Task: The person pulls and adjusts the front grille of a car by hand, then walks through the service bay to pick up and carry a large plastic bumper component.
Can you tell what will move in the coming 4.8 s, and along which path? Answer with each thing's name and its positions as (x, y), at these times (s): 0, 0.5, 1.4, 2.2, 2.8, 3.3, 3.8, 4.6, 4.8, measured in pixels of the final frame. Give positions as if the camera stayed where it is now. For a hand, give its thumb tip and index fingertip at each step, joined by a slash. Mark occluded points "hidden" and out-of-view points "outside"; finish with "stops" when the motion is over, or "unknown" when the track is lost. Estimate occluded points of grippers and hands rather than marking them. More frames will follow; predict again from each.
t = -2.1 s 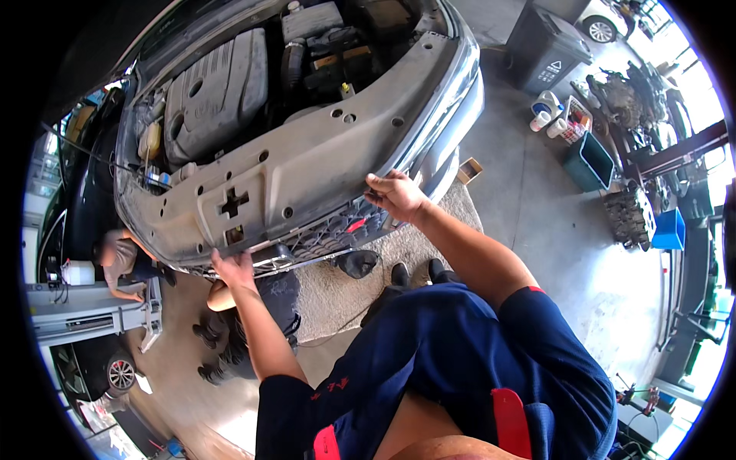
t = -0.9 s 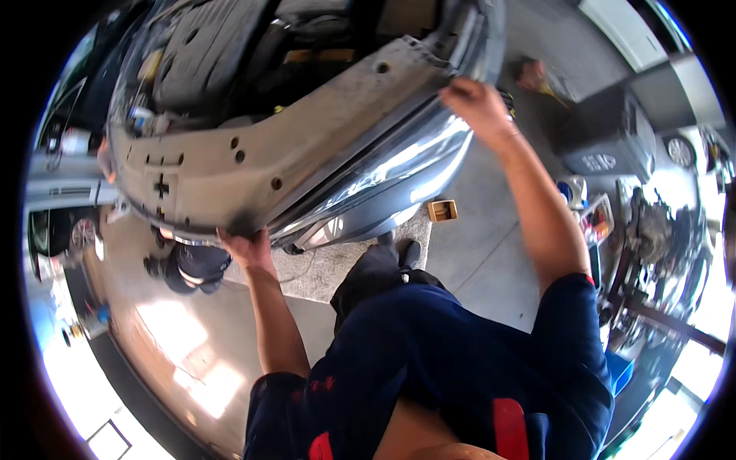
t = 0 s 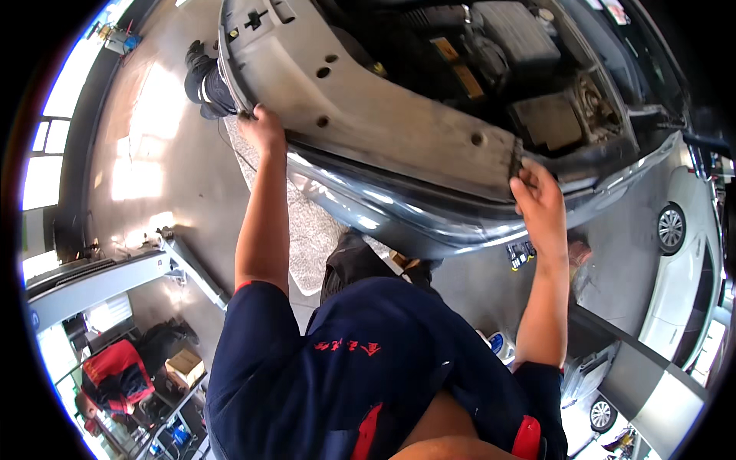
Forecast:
long grey plastic radiator cover panel: (345, 98) (385, 116) (377, 104) (371, 106) (362, 104) (353, 113) (345, 121) (348, 119) (355, 119)
left hand: (257, 108)/(251, 111) (469, 189)/(519, 140) (467, 183)/(530, 127) (449, 188)/(501, 146) (436, 195)/(485, 152) (442, 201)/(486, 156) (451, 206)/(485, 156) (452, 204)/(487, 157) (449, 198)/(485, 156)
right hand: (516, 182)/(520, 165) (522, 183)/(521, 158) (480, 152)/(481, 141) (496, 141)/(490, 140) (489, 140)/(494, 144) (493, 142)/(502, 151) (503, 149)/(505, 153) (497, 151)/(499, 152) (502, 177)/(490, 141)

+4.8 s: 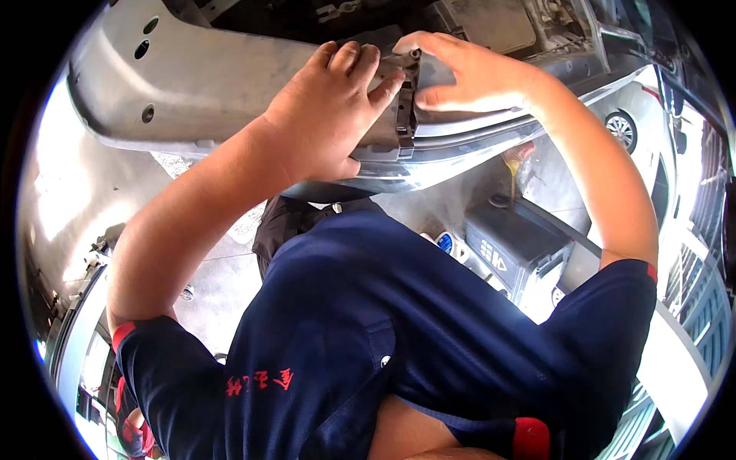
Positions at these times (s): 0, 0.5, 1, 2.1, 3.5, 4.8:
long grey plastic radiator cover panel: (184, 80) (185, 93) (185, 99) (229, 101) (160, 62) (173, 63)
right hand: (424, 99)/(402, 47) (447, 38)/(422, 31) (466, 134)/(416, 123) (470, 108)/(435, 107) (454, 119)/(441, 114) (447, 139)/(444, 127)

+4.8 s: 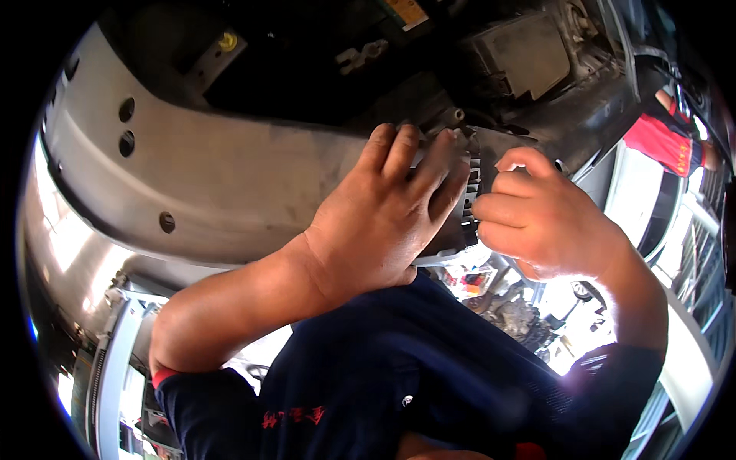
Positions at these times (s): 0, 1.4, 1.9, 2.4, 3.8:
long grey plastic radiator cover panel: (178, 172) (201, 153) (200, 129) (214, 110) (240, 94)
left hand: (408, 251)/(461, 170) (434, 228)/(469, 148) (424, 225)/(468, 139) (428, 229)/(467, 134) (158, 214)/(153, 190)
right hand: (505, 245)/(506, 241) (507, 237)/(510, 238) (493, 226)/(494, 229) (483, 153)/(470, 118) (126, 89)/(153, 68)

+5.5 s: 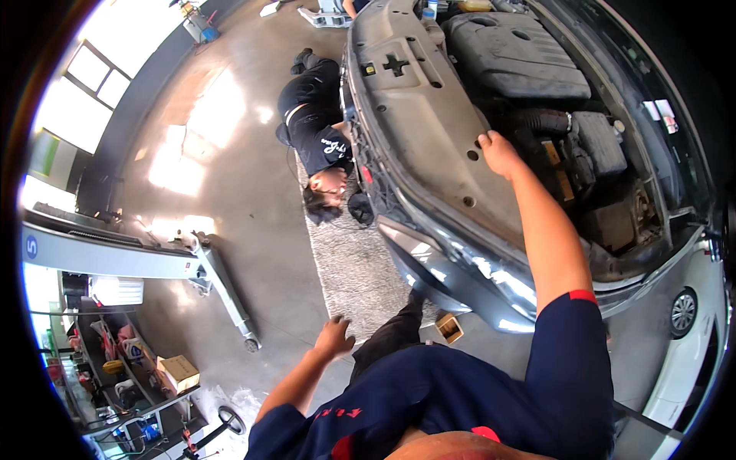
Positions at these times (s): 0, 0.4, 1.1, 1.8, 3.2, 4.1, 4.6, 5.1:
long grey plastic radiator cover panel: (437, 132) (467, 116) (513, 105) stops
left hand: (352, 337)/(349, 321) (289, 393)/(290, 393) (190, 243)/(194, 242) (175, 179)/(177, 182) (216, 35)/(218, 35) (281, 4)/(281, 6) outside outside
right hand: (482, 134)/(489, 132) (492, 134)/(499, 140) (319, 232)/(326, 233) (265, 138)/(269, 141) (230, 76)/(232, 77) (284, 23)/(286, 25) (288, 29)/(288, 31) (330, 26)/(328, 27)

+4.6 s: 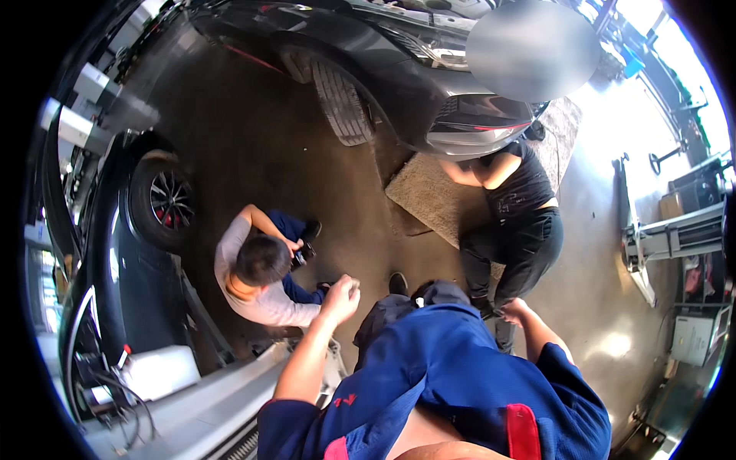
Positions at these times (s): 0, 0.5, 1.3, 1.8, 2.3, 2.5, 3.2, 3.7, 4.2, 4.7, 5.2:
long grey plastic radiator cover panel: (455, 20) (455, 20) (530, 102) (522, 114) (503, 120) (494, 122) (482, 118) (483, 120) (476, 114) (481, 102) (498, 100)
left hand: (358, 292)/(358, 285) (368, 117)/(373, 116) (429, 11)/(426, 19) (430, 19)/(422, 26) (426, 17)/(417, 22) (426, 17)/(417, 19) (420, 12)/(424, 22) (416, 13)/(420, 21) (420, 17)/(424, 20) (421, 19)/(430, 14) (420, 22)/(419, 18)
right hand: (501, 306)/(500, 307) (469, 221)/(471, 226) (448, 13)/(450, 8) (435, 21)/(435, 22) (434, 17)/(438, 22) (434, 17)/(438, 21) (433, 19)/(431, 23) (427, 14)/(427, 17) (424, 15)/(424, 17) (425, 14)/(425, 16) (448, 17)/(453, 21)

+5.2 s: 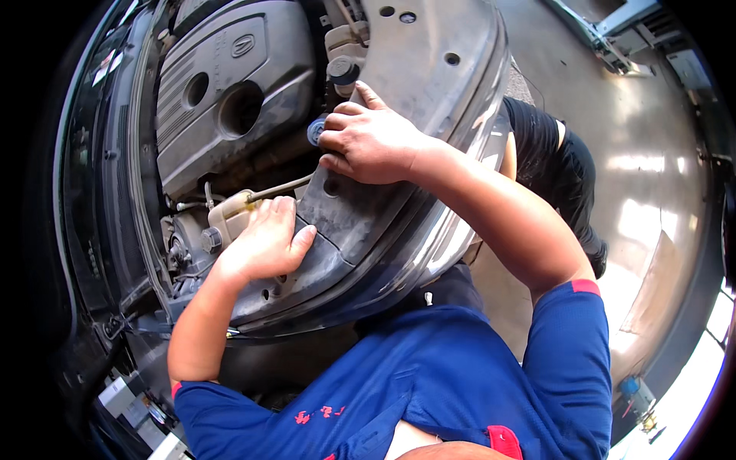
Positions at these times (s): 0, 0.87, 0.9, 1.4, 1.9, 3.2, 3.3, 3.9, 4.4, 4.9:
long grey plastic radiator cover panel: (416, 75) (405, 110) (406, 107) (401, 103) (400, 107) (390, 99) (384, 99) (375, 96) (390, 99) (365, 96)
left hand: (312, 230)/(291, 206) (328, 238)/(300, 197) (328, 238)/(299, 196) (312, 217)/(319, 215) (307, 221)/(310, 213) (310, 226)/(290, 229) (310, 224)/(290, 231) (313, 235)/(290, 231) (310, 223)/(289, 226) (312, 222)/(299, 220)
right hand: (326, 157)/(330, 140) (333, 189)/(315, 149) (330, 190)/(312, 152) (329, 228)/(311, 166) (331, 231)/(316, 171) (333, 234)/(314, 175) (333, 236)/(315, 176) (321, 239)/(318, 180) (328, 235)/(315, 180) (307, 196)/(328, 188)

